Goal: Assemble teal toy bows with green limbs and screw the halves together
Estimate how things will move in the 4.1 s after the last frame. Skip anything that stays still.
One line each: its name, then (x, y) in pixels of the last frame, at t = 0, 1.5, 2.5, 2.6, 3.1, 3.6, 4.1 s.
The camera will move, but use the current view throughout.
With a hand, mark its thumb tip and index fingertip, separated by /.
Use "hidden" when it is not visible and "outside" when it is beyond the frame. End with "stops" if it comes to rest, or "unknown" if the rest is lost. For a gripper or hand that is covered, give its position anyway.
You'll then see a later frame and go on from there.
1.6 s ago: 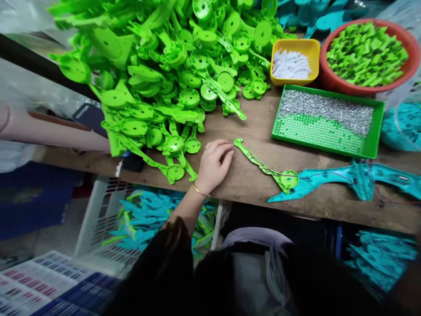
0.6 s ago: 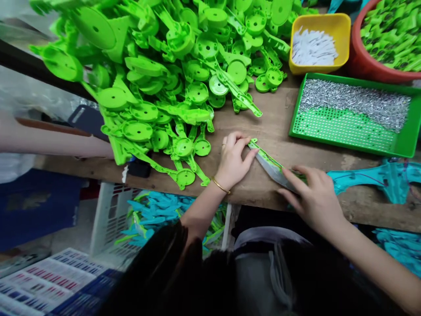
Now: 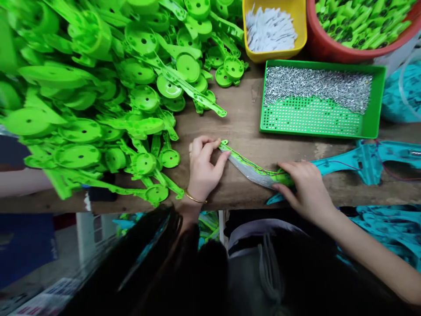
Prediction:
green ribbed limb half: (253, 166) (251, 167) hidden hidden hidden (242, 173) (244, 172)
green smooth limb cover: hidden (253, 163) (256, 167) (256, 167) (257, 170) (243, 169) (246, 169)
left hand: (227, 153)/(223, 145) (218, 143)/(213, 134) (225, 145)/(219, 138) (226, 146)/(221, 139) (243, 157)/(236, 148) (261, 176)/(247, 168) (249, 171)/(237, 164)
right hand: (276, 185)/(277, 167) (278, 188)/(273, 172) (275, 185)/(273, 173) (273, 186)/(274, 173) (275, 189)/(277, 176) (259, 186)/(271, 178) (260, 191)/(273, 179)

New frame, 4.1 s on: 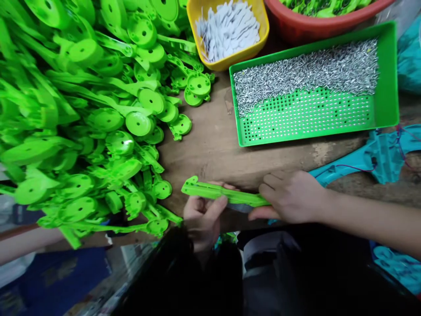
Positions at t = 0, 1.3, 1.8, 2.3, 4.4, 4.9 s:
teal bow half: (384, 154) (401, 174) (382, 160) (390, 156) (311, 167) (305, 169)
translucent curved blade insert: (238, 207) hidden hidden (225, 202) (203, 185) (200, 189)
green smooth limb cover: (232, 194) (218, 188) (234, 203) (235, 194) (211, 183) (209, 188)
left hand: (233, 199)/(221, 190) (197, 196)/(206, 194) (252, 212)/(246, 203) (249, 203)/(239, 195) (303, 180)/(297, 180) (319, 183)/(312, 178)
right hand: (249, 220)/(268, 197) (215, 214)/(233, 199) (254, 216)/(257, 208) (257, 191)/(268, 187) unknown

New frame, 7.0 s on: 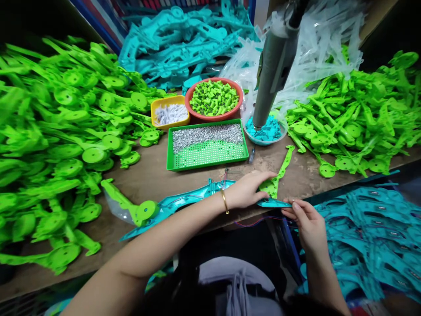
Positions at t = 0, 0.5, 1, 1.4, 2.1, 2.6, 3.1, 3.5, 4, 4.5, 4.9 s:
green ribbed limb half: (283, 169) (285, 177) (285, 175) (285, 175) (295, 168) (294, 164) (295, 163) (292, 173) stops
thin red and black wire: (255, 222) (252, 223) (292, 211) (292, 180) (294, 167) (294, 168) (292, 170) (288, 174) (290, 175) (288, 176) (286, 177)
left hand: (268, 198)/(278, 179) (270, 200)/(280, 183) (294, 225)/(292, 211) (289, 178)/(290, 181) (290, 174)/(289, 177) (289, 177)/(290, 177) (287, 177)/(288, 178) (279, 179)/(283, 177) (288, 179)/(292, 179) (288, 178)/(287, 180) (284, 180)/(283, 183)
right hand: (294, 205)/(291, 203) (288, 210)/(286, 208) (295, 215)/(300, 211) (303, 188)/(304, 182) (296, 164)/(297, 166) (293, 166)/(294, 170) (297, 175)/(292, 168) (297, 176)/(293, 169) (291, 181)/(288, 177) (292, 180)/(287, 176) (292, 184)/(286, 180)

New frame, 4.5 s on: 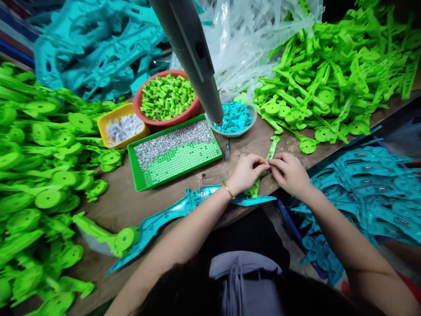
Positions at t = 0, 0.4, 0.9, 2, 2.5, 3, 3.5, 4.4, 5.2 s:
green ribbed limb half: (268, 161) (267, 163) (262, 168) (261, 172) (261, 174) (265, 163) (264, 158) (257, 167) (259, 168)
thin red and black wire: (268, 163) (266, 165) (264, 172) (264, 174) (265, 174) hidden hidden (265, 175) (265, 173)
left hand: (268, 166)/(268, 168) (265, 169)/(265, 172) (261, 174)/(266, 174) (260, 177)/(261, 176) (263, 182)/(263, 181) (260, 184)/(263, 181) stops
right hand: (273, 167)/(268, 163) (272, 172)/(266, 169) (268, 177)/(266, 176) (266, 178)/(263, 174) (268, 179)/(268, 181) (264, 175)/(265, 177) (264, 177)/(259, 176) (269, 180)/(264, 177) (270, 184)/(263, 180)

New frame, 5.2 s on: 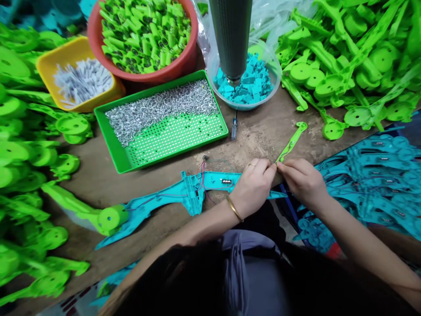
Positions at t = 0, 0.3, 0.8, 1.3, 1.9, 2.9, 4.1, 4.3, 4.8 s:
thin red and black wire: (280, 160) (280, 162) (281, 162) (280, 162) (280, 160) (282, 157) (265, 172) (266, 171) (271, 168)
left hand: (273, 174)/(276, 169) (274, 173)/(276, 167) (274, 173)/(277, 168) (273, 173)/(275, 168) (273, 174)/(274, 170) (272, 175)/(279, 165) (263, 182)/(255, 181) (263, 179)/(256, 178) (269, 175)/(267, 178)
right hand: (284, 173)/(276, 167) (286, 177)/(279, 166) (284, 170)/(280, 165) (281, 169)/(281, 165) (280, 167)/(279, 170) (287, 164)/(281, 159) (276, 176)/(271, 168) stops

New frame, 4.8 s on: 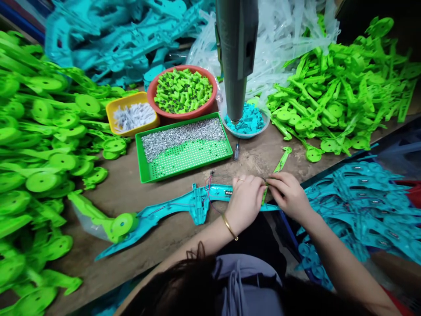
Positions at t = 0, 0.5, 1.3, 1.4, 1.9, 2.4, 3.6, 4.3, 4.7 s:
green ribbed limb half: (275, 174) (274, 174) (272, 176) (272, 176) (272, 178) (272, 178) (259, 179) (259, 178) (257, 181)
thin red and black wire: (266, 183) (265, 183) (252, 188) (250, 188) (239, 189) (238, 189) (207, 190) (210, 194) (211, 200)
left hand: (264, 187)/(263, 190) (258, 190)/(257, 193) (229, 197)/(237, 193) (228, 194)/(237, 193) (228, 192)/(238, 194) (231, 193)/(237, 194) (199, 203)/(201, 196) (198, 205)/(204, 198) (199, 203)/(199, 196)
right hand: (272, 188)/(265, 182) (270, 189)/(267, 186) (265, 186)/(268, 186) (266, 186)/(268, 186) (242, 197)/(240, 195) (236, 210)/(238, 194) (211, 178)/(213, 177) (222, 194)/(217, 194) (225, 207)/(218, 212)

